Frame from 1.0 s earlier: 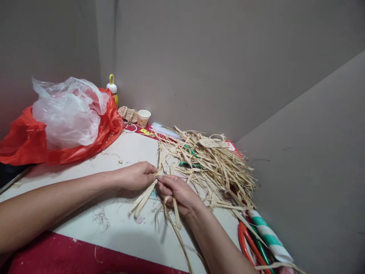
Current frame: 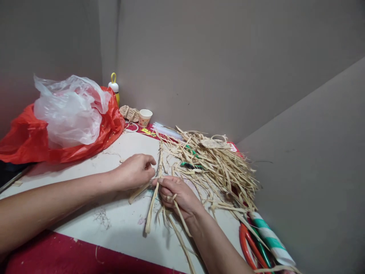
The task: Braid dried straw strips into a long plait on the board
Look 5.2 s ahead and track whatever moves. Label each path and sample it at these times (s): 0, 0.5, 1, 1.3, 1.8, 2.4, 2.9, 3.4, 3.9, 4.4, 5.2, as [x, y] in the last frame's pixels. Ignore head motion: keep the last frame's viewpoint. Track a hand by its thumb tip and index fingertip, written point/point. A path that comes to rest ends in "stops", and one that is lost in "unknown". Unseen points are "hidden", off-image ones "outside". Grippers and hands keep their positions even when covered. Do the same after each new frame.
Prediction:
left hand: [155, 176]/[157, 176] [155, 181]/[153, 188] [157, 179]/[152, 188] [160, 182]/[152, 187] [159, 182]/[153, 188] [164, 180]/[161, 185] [166, 176]/[159, 181] [157, 183]/[153, 191] [157, 193]/[160, 199] [157, 191]/[156, 197] [160, 184]/[159, 190]
right hand: [158, 179]/[163, 188] [156, 180]/[162, 190] [155, 181]/[156, 192] [158, 184]/[162, 194] [162, 185]/[168, 197] [152, 201]/[152, 209] [168, 172]/[166, 181] [157, 179]/[162, 193] [157, 180]/[168, 198] [157, 182]/[156, 189] [159, 181]/[159, 191]

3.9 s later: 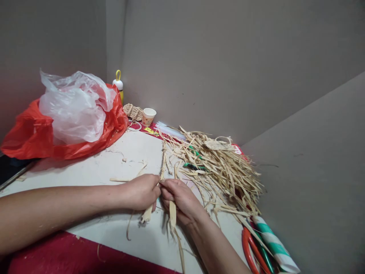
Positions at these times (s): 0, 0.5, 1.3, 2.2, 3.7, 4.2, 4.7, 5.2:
left hand: [159, 192]/[162, 198] [159, 190]/[159, 196] [163, 184]/[161, 189] [159, 179]/[155, 184] [159, 183]/[159, 181] [158, 182]/[159, 182] [159, 180]/[156, 182] [159, 182]/[154, 186]
right hand: [160, 179]/[171, 197] [159, 181]/[158, 188] [162, 181]/[162, 190] [161, 183]/[162, 194] [158, 183]/[155, 192] stops

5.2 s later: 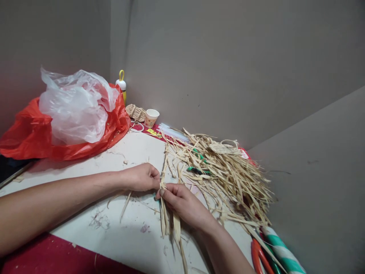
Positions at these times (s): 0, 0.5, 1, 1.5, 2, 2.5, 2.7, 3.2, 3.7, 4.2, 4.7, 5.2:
long straw strip: hidden hidden hidden hidden hidden hidden hidden [185, 262] [185, 262] [185, 262] [185, 262] outside
right hand: [160, 191]/[156, 200] [164, 187]/[168, 197] [164, 186]/[162, 193] [162, 191]/[160, 200] [165, 200]/[174, 220] [163, 193]/[168, 205] [165, 195]/[169, 208] [170, 184]/[170, 192] [166, 184]/[165, 194] [180, 180]/[180, 188] [198, 152]/[197, 158] [192, 249]/[200, 258]

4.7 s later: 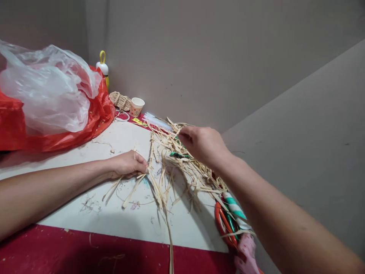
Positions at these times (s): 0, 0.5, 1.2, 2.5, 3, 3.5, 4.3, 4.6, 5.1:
long straw strip: [171, 245] [171, 239] [201, 170] hidden hidden hidden hidden hidden hidden
right hand: [179, 138]/[179, 144] [173, 216]/[179, 221] [207, 160]/[208, 165] [190, 158]/[193, 168] [175, 138]/[174, 138] [200, 143]/[189, 141] [174, 166]/[174, 168] [185, 163]/[185, 166] [167, 177]/[162, 176]

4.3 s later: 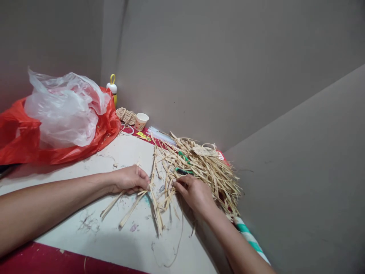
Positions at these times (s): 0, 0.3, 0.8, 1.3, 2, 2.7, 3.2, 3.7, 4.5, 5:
wide straw strip: hidden hidden hidden [211, 196] [205, 199] [169, 195] [168, 200] [170, 221] [152, 220] [152, 225]
right hand: [177, 183]/[178, 185] [190, 181]/[189, 184] [170, 195]/[164, 194] [203, 170]/[205, 173] [206, 174]/[207, 175] [164, 171]/[167, 176] [162, 179]/[163, 180] [168, 193]/[166, 199] [154, 193]/[150, 201] [155, 194]/[159, 210]

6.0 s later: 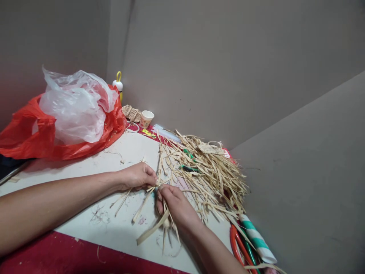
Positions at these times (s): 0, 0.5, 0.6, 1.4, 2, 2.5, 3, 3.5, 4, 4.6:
wide straw strip: [163, 219] [165, 220] [167, 225] [167, 205] [167, 205] [167, 205] [167, 205] [167, 205] hidden hidden
thin straw strip: hidden hidden hidden hidden hidden [225, 189] [222, 199] [184, 225] [177, 224] [171, 219]
right hand: [160, 186]/[160, 199] [160, 186]/[157, 193] [160, 188]/[156, 194] [236, 182]/[233, 177] [220, 169]/[220, 173] [218, 178]/[212, 176] [211, 175]/[207, 172] [168, 188]/[176, 203] [161, 188]/[172, 202] [159, 185]/[161, 196]

